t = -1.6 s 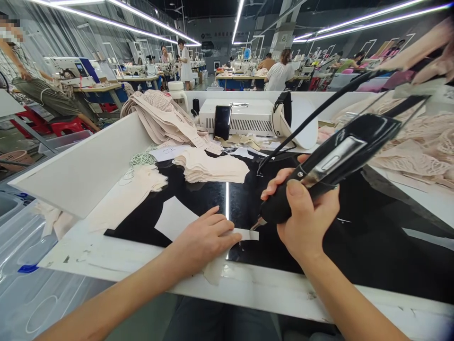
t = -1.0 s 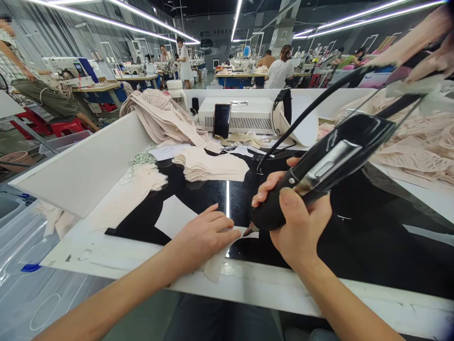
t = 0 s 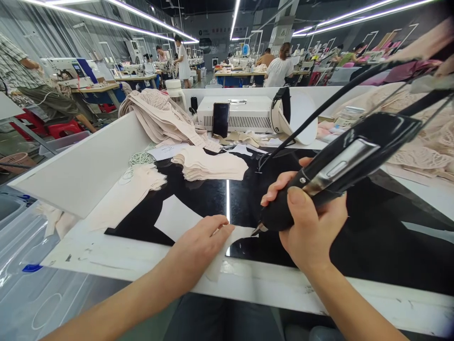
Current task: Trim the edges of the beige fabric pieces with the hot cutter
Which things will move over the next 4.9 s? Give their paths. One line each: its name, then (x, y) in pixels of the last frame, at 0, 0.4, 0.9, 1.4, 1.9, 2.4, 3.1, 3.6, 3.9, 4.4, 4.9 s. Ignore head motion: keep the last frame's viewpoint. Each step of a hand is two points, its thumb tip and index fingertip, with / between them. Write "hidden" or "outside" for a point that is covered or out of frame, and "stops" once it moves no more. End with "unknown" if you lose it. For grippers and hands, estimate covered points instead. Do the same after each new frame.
black hot cutter: (337, 168) (344, 179) (345, 186) (345, 190) (341, 197) (328, 201) (320, 171) (313, 163) (310, 155) (295, 154) (290, 156)
beige fabric piece: (190, 221) (200, 214) (201, 212) (202, 212) (206, 218) (208, 215) (207, 215) stops
left hand: (215, 233)/(233, 231) (211, 226)/(225, 230) (212, 227)/(224, 232) (215, 231)/(228, 233) (239, 283)/(239, 240) (240, 289)/(245, 243) (241, 292)/(244, 243) (242, 292)/(244, 246) (241, 292)/(243, 246) (239, 289)/(245, 246) (234, 287)/(241, 247)
right hand: (282, 184)/(299, 164) (283, 194)/(303, 175) (278, 197)/(302, 178) (276, 204)/(300, 183) (277, 206)/(301, 185) (283, 198)/(309, 177) (268, 182)/(293, 166) (261, 175)/(286, 161) (264, 168)/(285, 158) (257, 168)/(271, 162) (253, 169)/(268, 168)

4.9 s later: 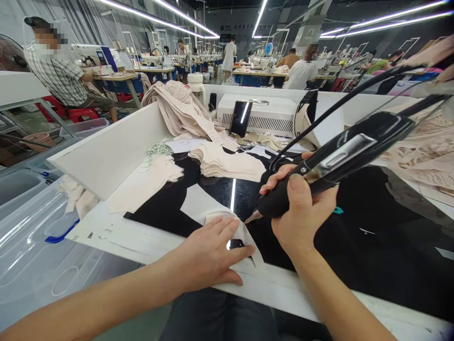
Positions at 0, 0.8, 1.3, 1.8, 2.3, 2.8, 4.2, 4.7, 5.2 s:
black hot cutter: (330, 161) (325, 161) (316, 162) (302, 165) (329, 160) (378, 181) (362, 189) (348, 173) (337, 170)
beige fabric piece: (216, 210) (217, 211) (216, 211) (227, 223) (229, 217) (224, 212) stops
left hand: (241, 286)/(251, 247) (236, 284)/(251, 247) (235, 284)/(248, 247) (214, 228)/(228, 227) (222, 229)/(221, 228) (240, 238)/(240, 248) (241, 241)/(249, 239) (245, 244)/(252, 240) (246, 246)/(254, 240)
right hand: (286, 170)/(298, 172) (282, 168)/(293, 167) (268, 169)/(283, 168) (267, 167)/(278, 170) (286, 159)/(302, 160) (316, 184)/(329, 181) (310, 187)/(330, 177) (301, 169)/(324, 164) (289, 168)/(318, 163)

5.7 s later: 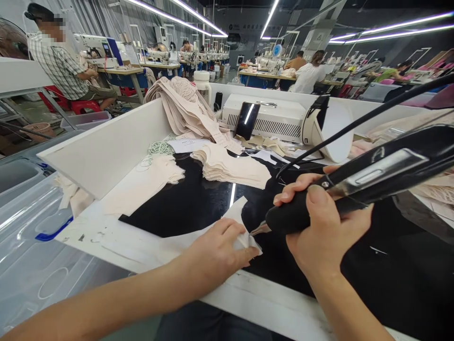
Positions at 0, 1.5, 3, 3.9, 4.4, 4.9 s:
black hot cutter: (358, 183) (350, 185) (358, 174) (317, 168) (392, 189) outside
beige fabric piece: (226, 223) (238, 240) (224, 257) (229, 259) (225, 257) (226, 270)
left hand: (247, 257)/(257, 250) (244, 262)/(246, 246) (228, 246)/(236, 235) (236, 252)/(241, 236) (229, 242)/(235, 231) (251, 250)/(253, 252)
right hand: (296, 180)/(326, 177) (292, 181)/(323, 175) (291, 176)/(316, 175) (277, 167)/(308, 163) (321, 173)/(360, 171) (348, 206)/(370, 197)

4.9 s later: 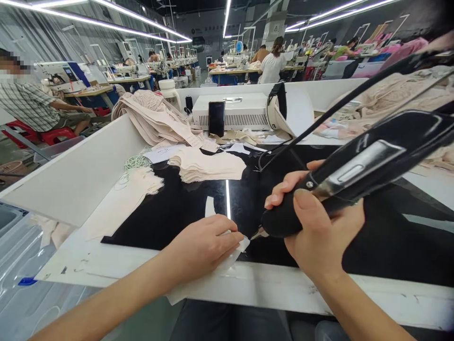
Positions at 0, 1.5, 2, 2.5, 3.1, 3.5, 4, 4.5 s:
black hot cutter: (351, 172) (379, 138) stops
beige fabric piece: (216, 265) (229, 234) (227, 291) (222, 301) (223, 300) (222, 298) (218, 297) (216, 296)
teal thread snips: hidden (332, 201) (285, 248) (265, 250) (234, 254) (234, 253) (232, 250) (227, 249)
left hand: (236, 240)/(239, 242) (229, 239)/(222, 241) (250, 262)/(226, 243) (246, 266)/(215, 253) (249, 264)/(218, 254) (247, 262)/(217, 253) (240, 259)/(213, 252) (239, 258)/(216, 252)
right hand: (285, 182)/(308, 169) (324, 204)/(326, 207) (293, 241)/(261, 231) unknown

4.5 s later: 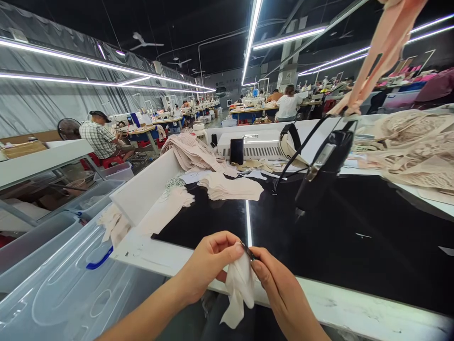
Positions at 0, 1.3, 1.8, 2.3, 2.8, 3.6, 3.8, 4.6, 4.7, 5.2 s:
beige fabric piece: (239, 282) (230, 269) (239, 242) (229, 230) (232, 178) (230, 185) stops
teal thread snips: (248, 252) hidden (330, 236) stops
beige fabric piece: hidden hidden hidden hidden hidden (173, 214) (173, 214) (175, 212) (174, 212) (181, 204)
left hand: (256, 244)/(239, 254) (252, 233)/(238, 246) (232, 212)/(231, 227) (229, 206)/(231, 224) (225, 167)/(218, 176) (192, 187)/(188, 186) (180, 198)/(176, 195) (178, 196)/(174, 195) (178, 196)/(174, 196) (190, 208)/(187, 208)

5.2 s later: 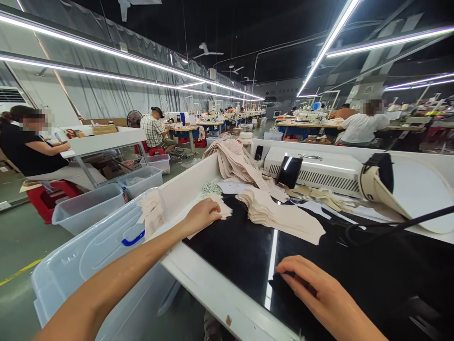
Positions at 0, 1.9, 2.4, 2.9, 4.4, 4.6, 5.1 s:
black hot cutter: outside outside outside outside (410, 213) (409, 211) (405, 213)
beige fabric piece: (213, 210) (261, 296) (294, 308) (298, 317) (300, 331) stops
left hand: (221, 217)/(218, 216) (292, 272)/(263, 271) (310, 284)/(305, 279) (306, 313)/(313, 325) (303, 284)/(303, 287) (303, 284)/(303, 284) (301, 284)/(303, 279)

